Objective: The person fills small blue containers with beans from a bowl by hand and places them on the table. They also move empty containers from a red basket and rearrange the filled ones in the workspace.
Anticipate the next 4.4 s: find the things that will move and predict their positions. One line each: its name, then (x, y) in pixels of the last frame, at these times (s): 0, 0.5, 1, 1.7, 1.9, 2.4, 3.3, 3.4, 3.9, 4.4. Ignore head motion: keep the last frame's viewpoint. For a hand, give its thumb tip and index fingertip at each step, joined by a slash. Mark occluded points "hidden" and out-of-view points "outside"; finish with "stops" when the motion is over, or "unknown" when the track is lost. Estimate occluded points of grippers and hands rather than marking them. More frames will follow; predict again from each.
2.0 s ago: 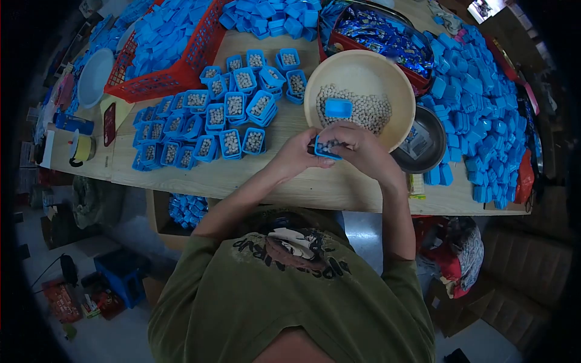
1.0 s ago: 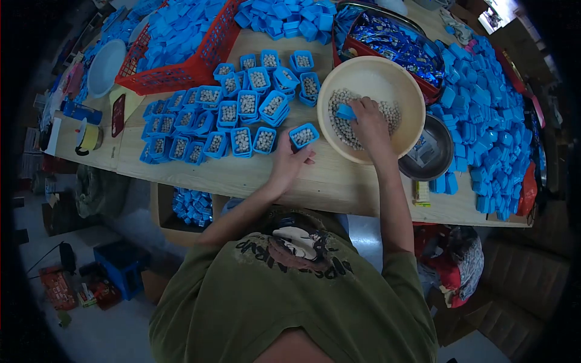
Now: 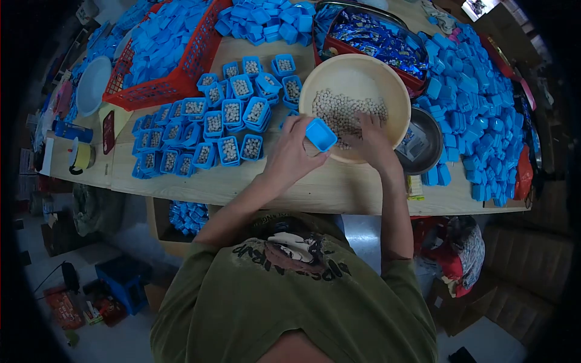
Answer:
small blue container: (320, 134) (333, 133) (335, 131) (283, 130) (293, 130) (291, 125) stops
small blue container: hidden hidden hidden hidden hidden hidden hidden hidden (291, 85) (329, 116)
left hand: (325, 155)/(314, 116) (334, 152)/(327, 117) (336, 148)/(326, 115) (280, 149)/(275, 114) (290, 148)/(286, 111) (277, 128)/(291, 104) (262, 28)/(258, 7) (261, 22)/(253, 4) (295, 104)/(295, 64) (327, 136)/(334, 100)
right hand: (345, 136)/(357, 116) (348, 129)/(347, 115) (337, 125)/(335, 110) (355, 125)/(351, 115) (350, 135)/(348, 123) (351, 137)/(348, 124) (338, 144)/(329, 113) (337, 141)/(328, 112) (328, 128)/(324, 121) (336, 115)/(333, 100)

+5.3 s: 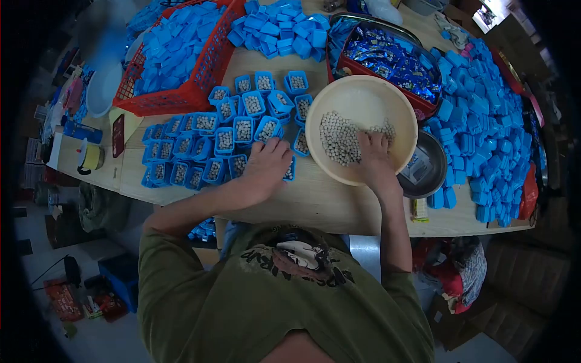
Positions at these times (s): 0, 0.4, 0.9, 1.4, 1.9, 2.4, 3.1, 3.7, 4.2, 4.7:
small blue container: hidden hidden hidden (278, 44) (348, 138) (353, 139) (369, 148) (370, 159) (338, 158) (332, 149)
small blue container: hidden hidden hidden hidden (338, 144) (339, 142) (341, 139) (315, 199) (309, 189) (309, 189)
left hand: (284, 185)/(293, 156) (273, 74)/(270, 58) (267, 41)/(268, 37) (271, 45)/(273, 44) (343, 132)/(341, 129) (346, 132)/(342, 130) (341, 127)/(341, 128) (311, 188)/(308, 186) (331, 173)/(338, 146) (327, 163)/(328, 138)
right hand: (356, 166)/(360, 135) (343, 163)/(350, 134) (353, 148)/(351, 142) (359, 141)/(361, 137) (363, 122)/(368, 116) (363, 141)/(364, 116) (367, 162)/(376, 139) (364, 172)/(376, 150) (342, 172)/(347, 143) (350, 149)/(349, 140)

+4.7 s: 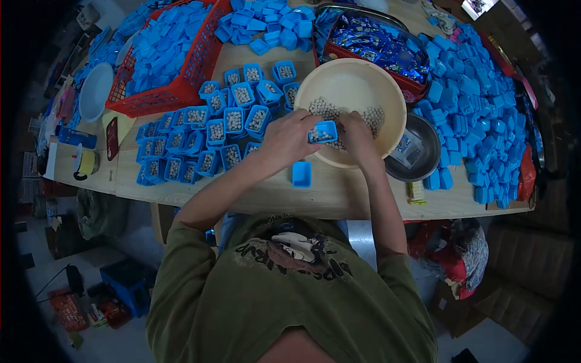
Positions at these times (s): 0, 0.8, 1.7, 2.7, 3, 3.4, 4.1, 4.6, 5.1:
small blue container: (322, 132) (284, 135) (269, 148) stops
small blue container: (301, 174) (301, 174) (300, 175) (320, 139) (324, 134) (317, 135) (319, 132) (296, 171) (294, 161)
left hand: (318, 148)/(318, 123) (282, 155)/(283, 125) (291, 189)/(299, 163) (320, 156)/(313, 114) (326, 148)/(317, 103) (316, 153)/(310, 107) (320, 149)/(312, 103) (293, 188)/(296, 152) (270, 138)/(268, 117)
right hand: (341, 133)/(339, 125) (354, 142)/(350, 124) (325, 133)/(320, 128) (331, 129)/(329, 122) (329, 128)/(324, 114) (341, 141)/(338, 128) (326, 129)/(323, 116) (346, 145)/(340, 131) (334, 138)/(322, 120)

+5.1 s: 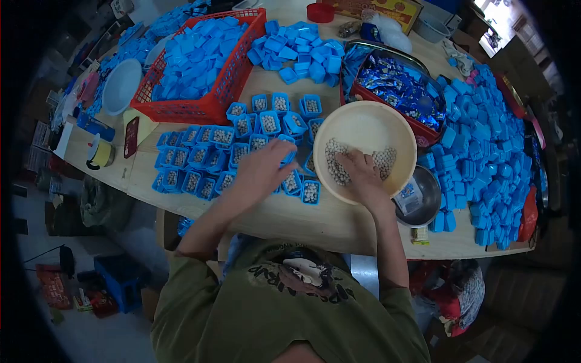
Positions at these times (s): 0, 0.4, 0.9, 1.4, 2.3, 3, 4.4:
small blue container: (288, 75) (288, 73) (278, 70) (347, 158) (342, 157) (338, 167) (312, 191)
left hand: (294, 171)/(293, 151) (288, 84)/(279, 68) (279, 83)/(270, 57) (342, 175)/(346, 142) (338, 174)/(341, 141) (331, 187)/(337, 152) (271, 71)/(270, 68)
right hand: (350, 177)/(342, 159) (349, 175)/(343, 163) (352, 170)/(348, 163) (356, 158)/(358, 148) (364, 171)/(360, 159) (371, 169)/(369, 156) (350, 171)/(344, 163)

